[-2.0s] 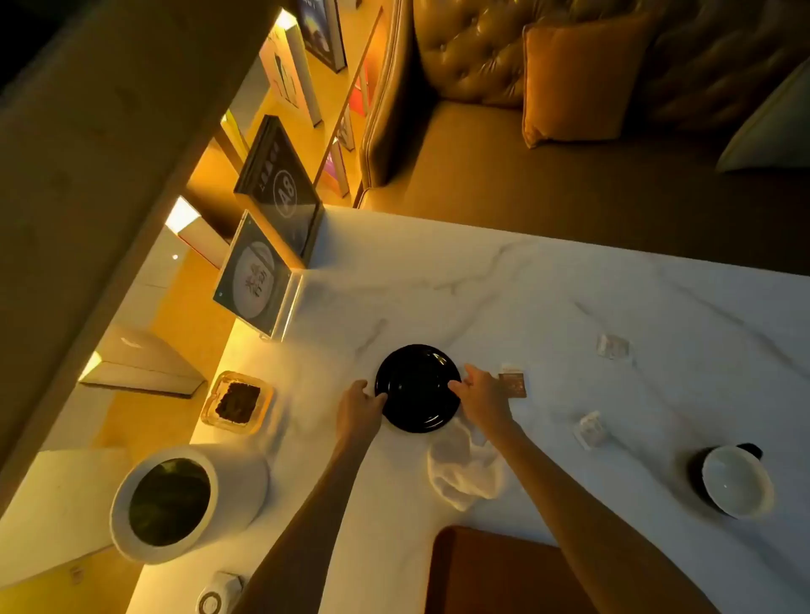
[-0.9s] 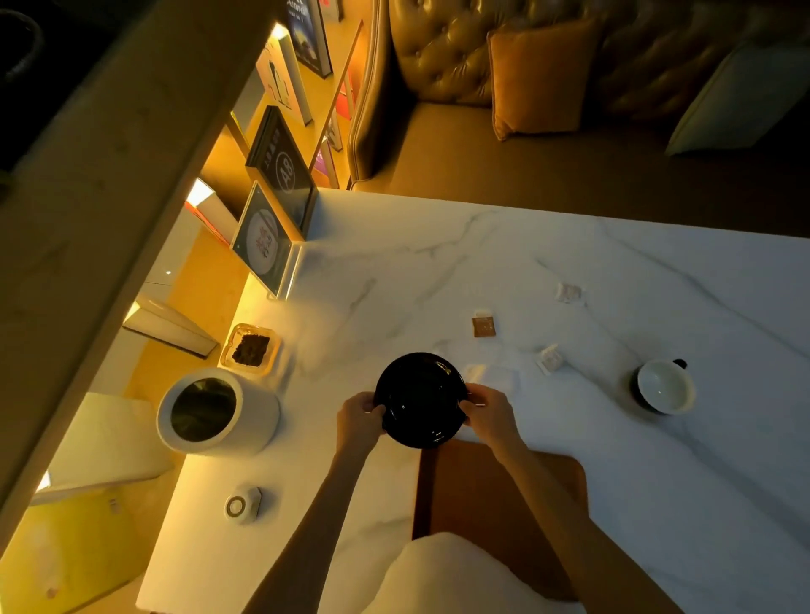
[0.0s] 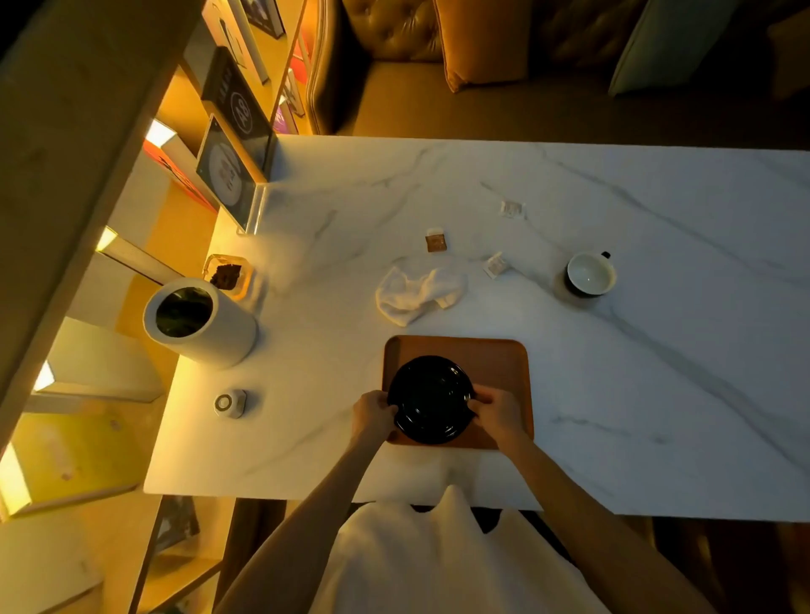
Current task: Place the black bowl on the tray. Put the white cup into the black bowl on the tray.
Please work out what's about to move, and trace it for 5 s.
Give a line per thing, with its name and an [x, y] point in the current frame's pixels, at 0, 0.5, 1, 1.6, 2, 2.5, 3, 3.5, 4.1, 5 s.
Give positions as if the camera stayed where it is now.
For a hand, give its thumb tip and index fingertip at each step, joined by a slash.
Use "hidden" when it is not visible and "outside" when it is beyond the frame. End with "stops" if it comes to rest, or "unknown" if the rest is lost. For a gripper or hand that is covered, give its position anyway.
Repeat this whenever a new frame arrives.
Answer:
shallow black bowl: [430, 399] [425, 388] [419, 383] [422, 385] [421, 385] [421, 385] [420, 385] [423, 377] stops
left hand: [392, 408]/[393, 402] [387, 396]/[387, 391] [381, 392]/[381, 386] [385, 392]/[383, 388] [384, 392]/[382, 387] [384, 393]/[382, 388] [383, 396]/[376, 385] [400, 330]/[401, 332] [531, 276]/[519, 281] [576, 272]/[561, 273]
right hand: [472, 407]/[466, 389] [465, 395]/[465, 380] [456, 391]/[460, 380] [459, 392]/[463, 382] [458, 393]/[463, 383] [458, 394]/[462, 383] [460, 393]/[465, 382] [524, 349]/[520, 346] [637, 303]/[640, 300] [608, 281]/[607, 276]

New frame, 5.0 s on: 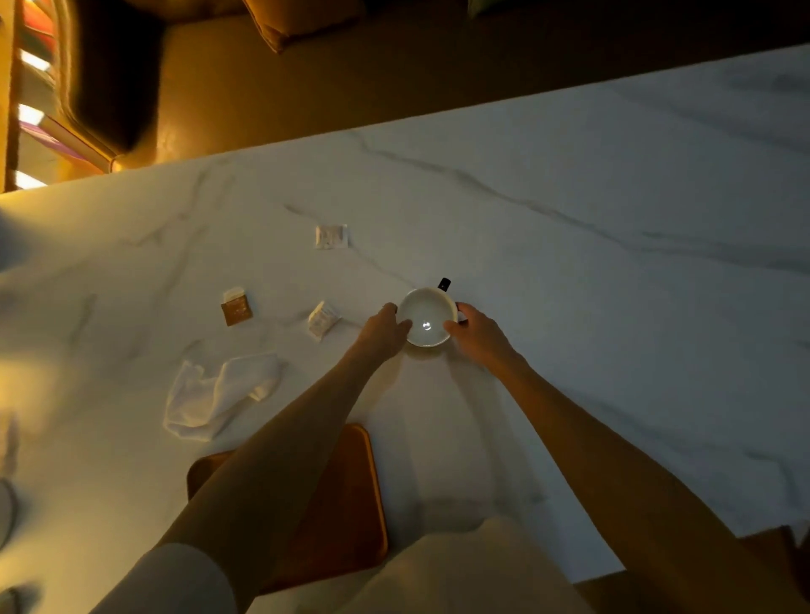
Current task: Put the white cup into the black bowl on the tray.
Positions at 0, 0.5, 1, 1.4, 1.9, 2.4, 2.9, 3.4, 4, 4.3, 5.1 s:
white cup with black outside: [427, 317] [416, 343] [344, 430] [268, 506] [200, 562] [201, 576] [207, 565] [208, 559] stops
left hand: [407, 320]/[395, 317] [392, 364]/[389, 345] [324, 458]/[313, 433] [255, 536]/[244, 501] [187, 599]/[191, 535] [183, 608]/[190, 548] [192, 595]/[202, 539] [194, 588]/[205, 534] [204, 576]/[210, 528] [206, 571]/[209, 526] [205, 565]/[207, 524]
right hand: [446, 323]/[452, 309] [440, 344]/[434, 329] [375, 418]/[370, 392] [301, 483]/[293, 466] [232, 534]/[234, 500] [240, 559]/[236, 519] [245, 547]/[244, 506] [247, 538]/[247, 499] [251, 533]/[255, 508] stops

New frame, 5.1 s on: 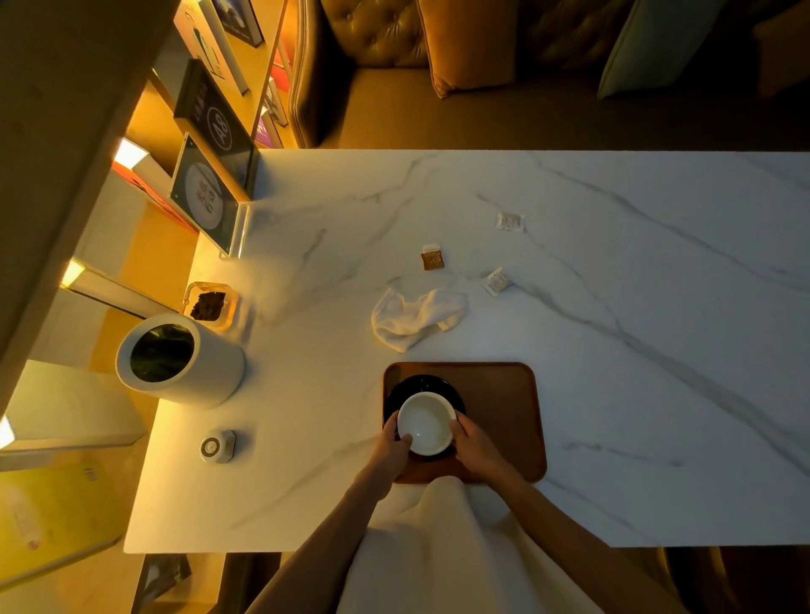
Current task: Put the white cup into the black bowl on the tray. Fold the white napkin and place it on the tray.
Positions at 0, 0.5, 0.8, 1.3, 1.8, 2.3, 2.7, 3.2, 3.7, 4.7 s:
white napkin: [416, 317] [416, 317] [416, 317] [416, 317] [416, 317] [403, 322] [417, 286] [456, 178] [517, 72] outside
left hand: [408, 436]/[403, 410] [408, 436]/[401, 412] [410, 433]/[394, 416] [377, 355]/[378, 367] [375, 296]/[368, 294] [389, 312]/[382, 310] [399, 288]/[397, 295] [374, 195]/[379, 205] outside outside
right hand: [451, 419]/[447, 409] [451, 419]/[446, 409] [451, 420]/[451, 410] [510, 355]/[508, 361] [418, 272]/[420, 275] [387, 298]/[398, 300] [412, 254]/[412, 255] [545, 88]/[545, 82] outside outside

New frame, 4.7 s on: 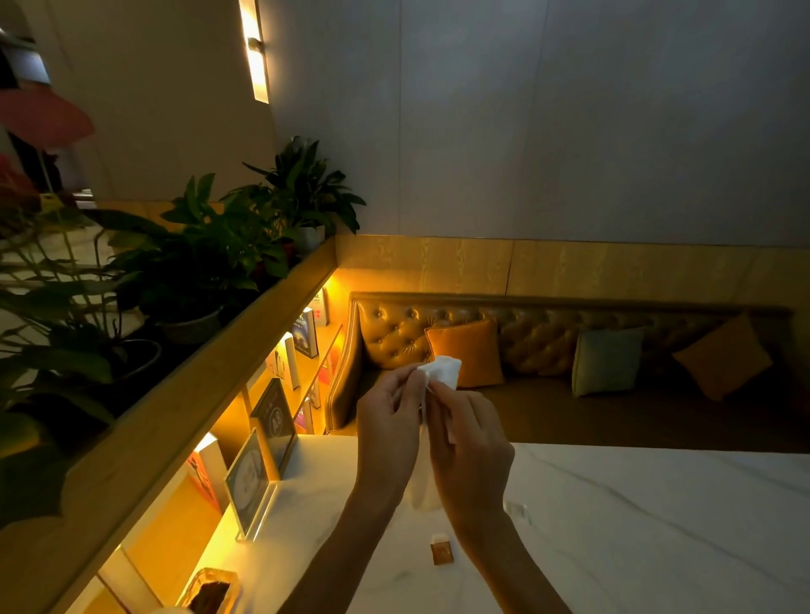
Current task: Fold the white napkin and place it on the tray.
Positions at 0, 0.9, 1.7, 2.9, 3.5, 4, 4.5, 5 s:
white napkin: [430, 418] [449, 412] [453, 431] [463, 456] [463, 457] [465, 454] [466, 451] [472, 430]
left hand: [419, 375]/[424, 361] [388, 353]/[395, 338] [427, 352]/[434, 339] [439, 435]/[449, 410] [446, 449]/[437, 417] [429, 463]/[428, 446] [411, 466]/[416, 448] [379, 444]/[382, 447]
right hand: [419, 410]/[435, 391] [487, 357]/[486, 328] [489, 364]/[480, 325] [445, 351]/[443, 339] [444, 356]/[441, 341] [458, 356]/[459, 343] [481, 365]/[480, 353] [536, 353]/[539, 342]

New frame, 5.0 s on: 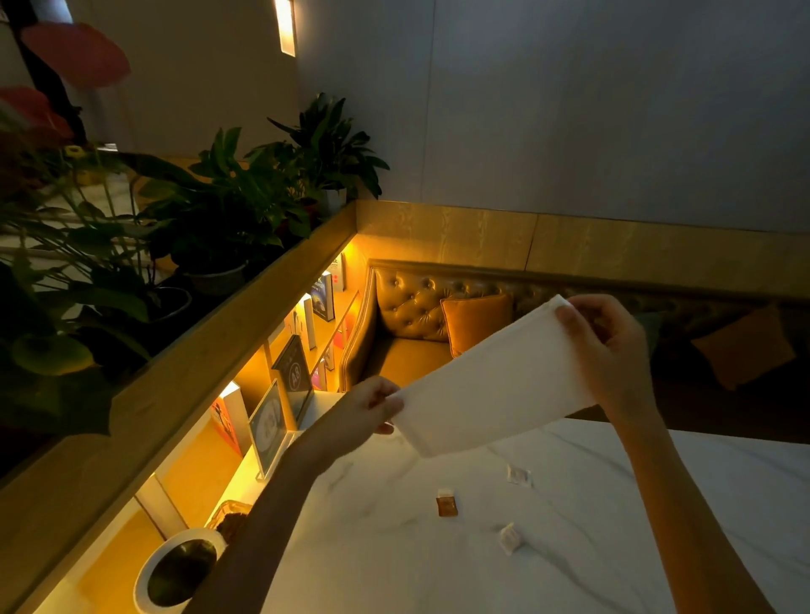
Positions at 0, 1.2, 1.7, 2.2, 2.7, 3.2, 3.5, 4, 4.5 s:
white napkin: [494, 382] [474, 390] [475, 407] [429, 429] [410, 419] [429, 424] [439, 438] [452, 476] [467, 492]
left hand: [401, 392]/[404, 395] [372, 354]/[373, 351] [384, 351]/[384, 344] [415, 387]/[415, 388] [404, 405]/[404, 390] [428, 411]/[424, 392] [415, 405]/[425, 397] [405, 427]/[415, 428] [436, 483]/[441, 451]
right hand: [563, 313]/[567, 303] [585, 347]/[597, 340] [599, 378]/[609, 376] [442, 392]/[456, 393] [418, 405]/[429, 399] [440, 424]/[430, 408] [472, 422]/[488, 391] [504, 436]/[484, 438] [525, 497]/[494, 468]

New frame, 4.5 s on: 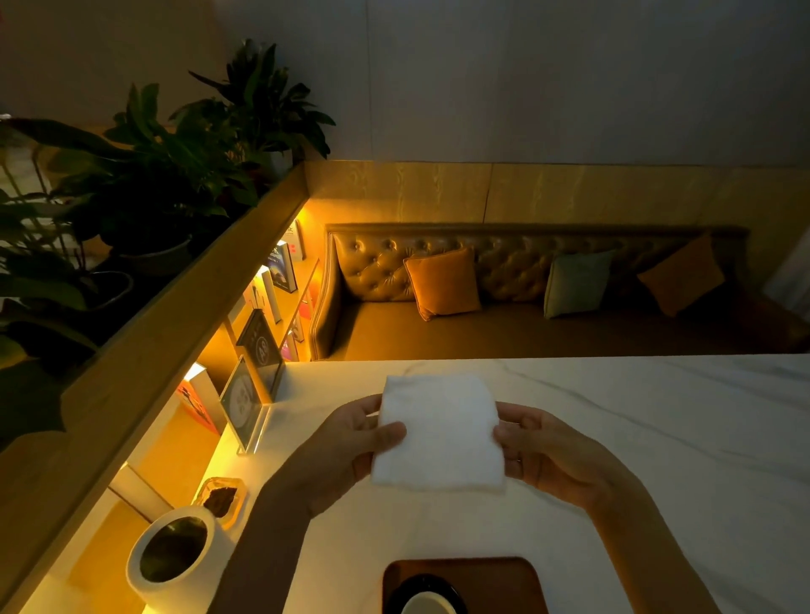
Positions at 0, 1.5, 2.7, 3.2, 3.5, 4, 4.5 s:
white napkin: [438, 432] [445, 441] [564, 591] outside outside outside outside
left hand: [408, 427]/[411, 399] [397, 435]/[413, 452] [510, 563]/[529, 562] outside outside outside outside
right hand: [491, 428]/[461, 407] [497, 430]/[480, 432] [591, 571]/[585, 580] outside outside outside outside

